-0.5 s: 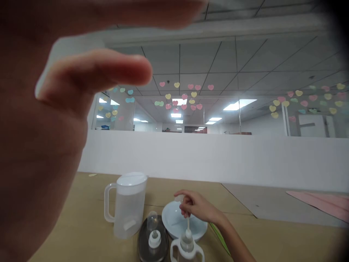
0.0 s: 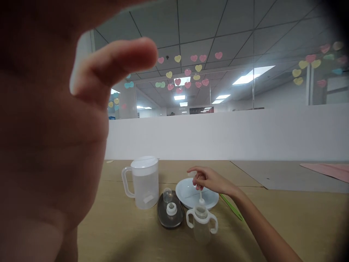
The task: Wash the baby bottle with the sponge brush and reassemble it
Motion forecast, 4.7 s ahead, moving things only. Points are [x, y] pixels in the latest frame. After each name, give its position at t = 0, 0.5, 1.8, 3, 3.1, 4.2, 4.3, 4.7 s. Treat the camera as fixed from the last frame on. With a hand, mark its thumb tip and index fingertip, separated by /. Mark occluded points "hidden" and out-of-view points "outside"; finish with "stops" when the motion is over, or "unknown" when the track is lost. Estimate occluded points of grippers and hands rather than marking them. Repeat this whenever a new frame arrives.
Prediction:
white bottle collar ring: [172, 210] [172, 210] [181, 192] [180, 185] [179, 187] [182, 187] [182, 187] [182, 190]
straw with white weighted ball: [201, 197] hidden [202, 232] stops
right hand: [193, 180]/[186, 172] [196, 206]/[193, 192] [179, 189]/[180, 186] [182, 182]/[180, 181] [181, 184]/[181, 183] [182, 187]/[182, 184] [182, 189]/[183, 186] [184, 189]/[184, 188]

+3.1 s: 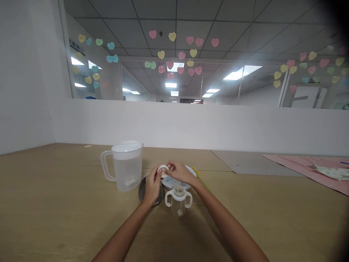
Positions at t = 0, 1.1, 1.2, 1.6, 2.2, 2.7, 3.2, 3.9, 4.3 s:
white bottle collar ring: [163, 171] [165, 171] [165, 172] [165, 174] [166, 172] [169, 168] [177, 173] [174, 176] [173, 177]
clear silicone nipple: [164, 172] hidden hidden hidden hidden hidden [177, 174] [173, 180] [173, 181]
left hand: [162, 171]/[165, 167] [163, 174]/[165, 170] [163, 174]/[165, 172] [164, 175]/[167, 173] [165, 173]/[166, 169] [167, 171]/[168, 166] [173, 176]/[174, 170] [169, 180]/[171, 172] [169, 180]/[172, 173]
right hand: [165, 169]/[165, 168] [166, 172]/[166, 169] [166, 173]/[167, 170] [167, 173]/[168, 173] [166, 172]/[168, 170] [170, 168]/[170, 166] [178, 171]/[179, 170] [175, 175]/[175, 174] [175, 176]/[175, 175]

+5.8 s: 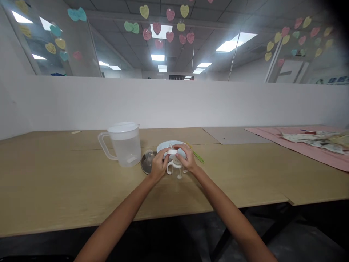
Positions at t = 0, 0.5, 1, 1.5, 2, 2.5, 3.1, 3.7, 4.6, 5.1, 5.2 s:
white bottle collar ring: [172, 152] [175, 156] [176, 156] [173, 157] [176, 162] [176, 160] stops
clear silicone nipple: [172, 148] [175, 150] [177, 149] [174, 152] [177, 156] [177, 154] [177, 154] [185, 154] [177, 154] stops
left hand: [168, 156]/[170, 150] [175, 160]/[174, 152] [176, 160]/[175, 151] [180, 168]/[168, 148] [180, 169]/[173, 149] [179, 167]/[174, 151] [180, 168]/[173, 150] [179, 166]/[175, 153] [179, 166]/[177, 155] [177, 166]/[173, 153] [177, 166]/[171, 152]
right hand: [176, 154]/[173, 148] [176, 149]/[174, 149] [180, 147]/[177, 147] [177, 151]/[174, 151] [179, 152]/[175, 156] [179, 153]/[173, 152] [181, 154]/[176, 151] [187, 149]/[185, 145] [183, 149]/[180, 145] [177, 159]/[177, 143] [176, 158]/[178, 142]

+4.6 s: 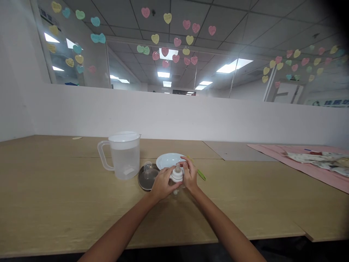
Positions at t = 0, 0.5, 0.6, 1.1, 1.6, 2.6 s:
clear dome bottle cap: [148, 171] [148, 171] [148, 171] [148, 171] [148, 168] [173, 170]
left hand: [180, 182]/[177, 169] [177, 181]/[173, 166] [177, 181]/[172, 165] [174, 180]/[171, 166] [151, 163]/[154, 160] [174, 175]/[176, 164]
right hand: [185, 163]/[181, 158] [177, 173]/[179, 156] [176, 172]/[179, 154] [170, 169]/[177, 171] [168, 172]/[173, 164] [170, 173]/[172, 161]

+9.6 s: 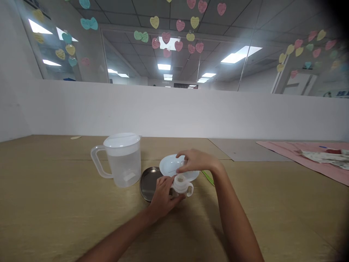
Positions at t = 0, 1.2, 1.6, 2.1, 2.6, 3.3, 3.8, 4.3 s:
white bottle collar ring: [181, 183] [181, 187] [181, 186] [181, 184] [179, 169] [187, 143] [193, 140] [191, 142]
clear silicone nipple: [181, 178] hidden hidden [181, 179] [180, 161] [190, 140] [196, 137] [194, 139]
right hand: [177, 172]/[176, 158] [172, 186]/[176, 175] [175, 187]/[171, 172] [174, 174]/[177, 169] [185, 162]/[175, 157] [196, 138]/[191, 136] [201, 137]/[197, 134] [197, 138]/[193, 136]

